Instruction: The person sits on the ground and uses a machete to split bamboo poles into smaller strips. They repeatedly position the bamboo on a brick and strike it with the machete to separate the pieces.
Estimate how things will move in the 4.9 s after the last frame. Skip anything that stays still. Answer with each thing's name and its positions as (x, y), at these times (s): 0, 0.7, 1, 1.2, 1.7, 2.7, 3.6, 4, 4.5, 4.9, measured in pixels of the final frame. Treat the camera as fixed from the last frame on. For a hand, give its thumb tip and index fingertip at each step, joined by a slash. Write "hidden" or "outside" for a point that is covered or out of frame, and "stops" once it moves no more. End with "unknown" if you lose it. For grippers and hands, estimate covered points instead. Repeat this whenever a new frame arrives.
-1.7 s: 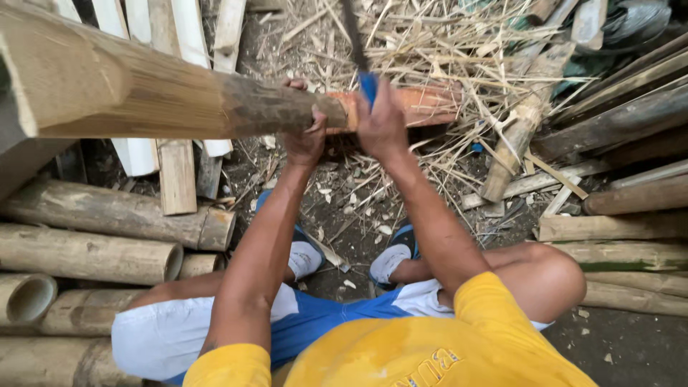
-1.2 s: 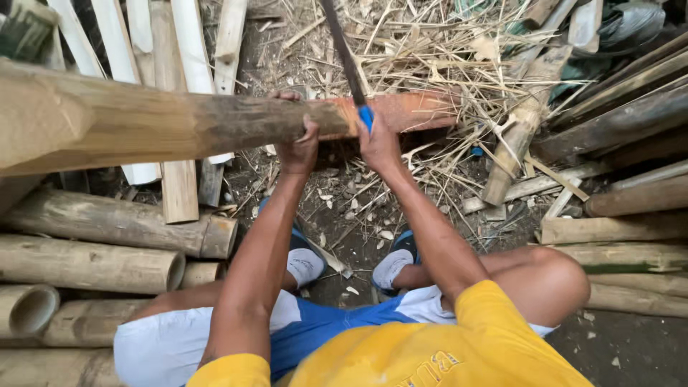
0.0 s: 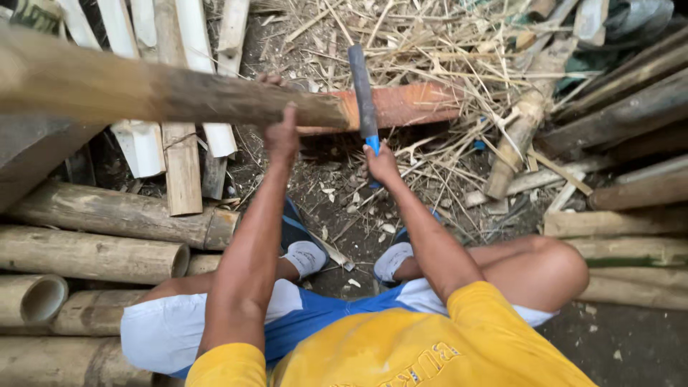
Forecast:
machete with blue handle: (365, 102) (382, 144) stops
tan split bamboo piece: (183, 95) (628, 169) outside (678, 355) (639, 345) (628, 337) stops
split bamboo half with white inside: (197, 48) (197, 48) (197, 48) (197, 48) (197, 48) (197, 48) (206, 61) (203, 64) (218, 65) (222, 72)
left hand: (295, 109)/(264, 77) (570, 193)/(582, 152) (602, 287)/(621, 266) (594, 304)/(608, 289) (593, 334)/(613, 330) (369, 174)/(376, 168) (245, 164)/(223, 170) (251, 161)/(243, 159) (252, 156)/(235, 170) (281, 150)/(272, 147)
right hand: (363, 148)/(368, 153) (496, 226)/(570, 206) (609, 328)/(654, 331) (564, 319)/(577, 336) (566, 319)/(559, 334) (369, 176)/(371, 162) (260, 166)/(263, 161) (259, 156)/(265, 150) (271, 166)/(276, 162) (284, 131)/(284, 131)

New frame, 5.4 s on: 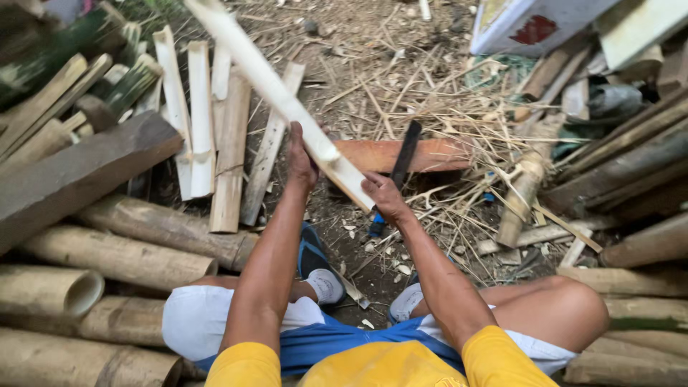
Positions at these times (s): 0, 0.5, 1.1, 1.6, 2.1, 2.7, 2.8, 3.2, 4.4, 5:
machete with blue handle: (401, 169) (393, 173) (400, 158) (381, 127) (371, 145) (376, 110) (362, 150) (360, 134) (372, 170) (364, 108)
split bamboo half with white inside: (282, 99) (275, 68) (314, 81) (327, 98) (334, 94) (323, 91) (327, 95) (313, 97) (314, 94) (321, 118)
left hand: (293, 127)/(312, 123) (326, 108)/(303, 97) (343, 81)/(316, 62) (341, 70)/(266, 43) (350, 68)/(289, 35) (336, 63)/(257, 41) (343, 63)/(272, 34) (319, 59)/(254, 28) (317, 66)/(247, 34) (319, 110)/(286, 59)
right hand: (362, 182)/(359, 176) (381, 200)/(388, 199) (386, 188)/(393, 178) (391, 188)/(391, 177) (383, 186)/(383, 184) (384, 178)/(389, 170) (375, 184)/(381, 183) (370, 181)/(375, 181) (386, 210)/(396, 201) (379, 177)/(382, 161)

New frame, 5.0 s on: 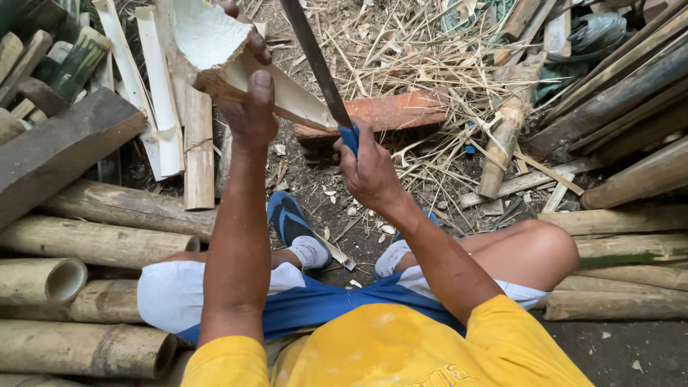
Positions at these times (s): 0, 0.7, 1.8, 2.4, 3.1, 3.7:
machete with blue handle: (321, 73) (299, 68) (307, 68) (301, 72) (324, 96) (334, 101)
split bamboo half with white inside: (269, 86) (266, 85) (258, 67) (259, 56) (263, 71) (272, 78)
left hand: (266, 78)/(222, 22) (263, 74)/(246, 52) (258, 51)/(209, 19) (267, 40)/(214, 15) (216, 42)/(236, 20) (252, 49)/(256, 35)
right hand: (346, 147)/(348, 130) (331, 140)/(339, 134) (336, 134)/(341, 130) (338, 137)/(345, 125) (355, 164)/(358, 152) (349, 152)/(355, 149)

